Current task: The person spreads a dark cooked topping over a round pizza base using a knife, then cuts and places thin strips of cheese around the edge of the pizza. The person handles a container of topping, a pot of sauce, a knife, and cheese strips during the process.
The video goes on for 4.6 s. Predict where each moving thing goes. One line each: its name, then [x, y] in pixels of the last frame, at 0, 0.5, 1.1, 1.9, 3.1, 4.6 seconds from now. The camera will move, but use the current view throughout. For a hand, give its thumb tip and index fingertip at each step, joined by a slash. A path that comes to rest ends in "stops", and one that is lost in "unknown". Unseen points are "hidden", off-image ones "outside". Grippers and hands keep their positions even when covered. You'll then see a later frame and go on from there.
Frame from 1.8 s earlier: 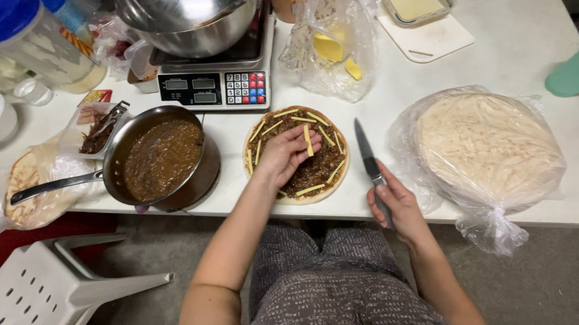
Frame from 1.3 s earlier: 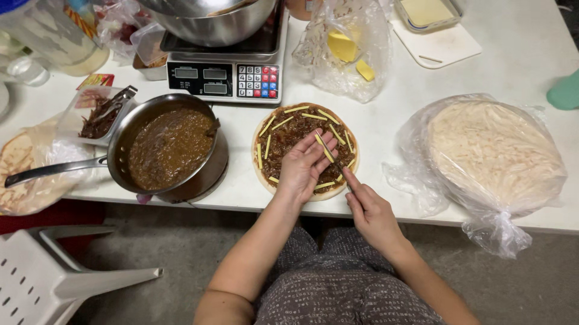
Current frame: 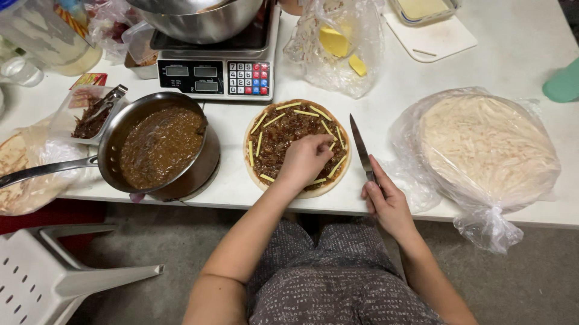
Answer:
steel kitchen knife: [366, 165] [368, 165] [338, 178] [362, 169] [380, 159] [370, 161]
small yellow cheese block: [357, 65] [357, 65] [357, 65] [357, 65] hidden [287, 129]
thin cheese strip: [332, 145] [324, 147] [314, 150] [309, 172] [305, 174] [305, 174]
left hand: [330, 153]/[331, 138] [333, 151]/[334, 142] [308, 144]/[314, 138] [304, 175]/[305, 171] [367, 59]/[363, 60] [284, 120]/[292, 115]
right hand: [368, 186]/[372, 159] [369, 185]/[373, 158] [352, 193]/[337, 165] [371, 182]/[363, 157] [388, 171]/[381, 146] [372, 176]/[373, 149]

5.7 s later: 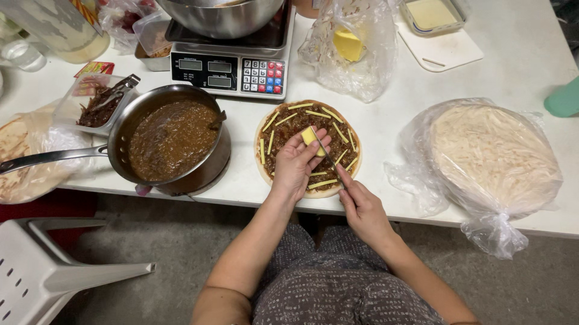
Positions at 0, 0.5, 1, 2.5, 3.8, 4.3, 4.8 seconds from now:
steel kitchen knife: [337, 172] [341, 171] [385, 161] [323, 188] [329, 179] [329, 176] [325, 175]
small yellow cheese block: [312, 139] [317, 136] [342, 93] [367, 71] stops
thin cheese strip: hidden [325, 138] [383, 114] [288, 144] [303, 151] [303, 152] [285, 144]
thin cheese strip: hidden hidden hidden hidden hidden [309, 149] [294, 149]
left hand: [316, 141]/[316, 128] [322, 138]/[322, 125] [350, 87]/[351, 82] [288, 155]/[294, 143] [303, 153]/[303, 139] [302, 153]/[303, 137] [289, 138]/[291, 127]
right hand: [340, 193]/[338, 166] [343, 188]/[341, 161] [379, 179]/[392, 152] [337, 197]/[319, 176] [332, 197]/[325, 169] [335, 193]/[326, 167] [340, 188]/[325, 161]

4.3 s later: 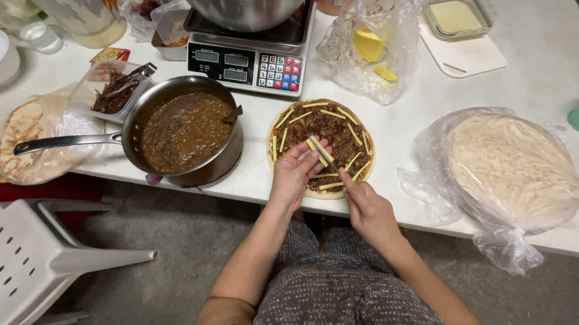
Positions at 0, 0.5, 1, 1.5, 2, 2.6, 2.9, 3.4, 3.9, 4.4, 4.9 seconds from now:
steel kitchen knife: [342, 178] [338, 178] [368, 174] [367, 174] [364, 174] [541, 257] [528, 291] [425, 281] [369, 209] [334, 170] [333, 169]
thin cheese strip: [317, 152] [300, 143] [290, 152] [290, 156] [280, 160] [300, 163] [304, 165] [305, 171] [300, 153] [306, 141] [308, 141]
thin cheese strip: [323, 149] [310, 149] [303, 167] [304, 166] [304, 166] hidden hidden hidden hidden hidden hidden
left hand: [315, 153]/[317, 137] [304, 137]/[307, 126] [300, 157]/[298, 153] [302, 159]/[299, 156] [290, 159]/[284, 153] [310, 167]/[310, 160] [308, 168]/[313, 159] [305, 166]/[308, 153] [296, 149]/[297, 135] [303, 141]/[301, 127] [306, 141]/[305, 128]
right hand: [346, 195]/[339, 169] [353, 192]/[339, 162] [377, 186]/[369, 158] [376, 187]/[368, 160] [374, 190]/[366, 164] [509, 302]/[460, 318] outside outside [386, 238]/[359, 266] [339, 191]/[333, 162] [338, 190]/[331, 162]

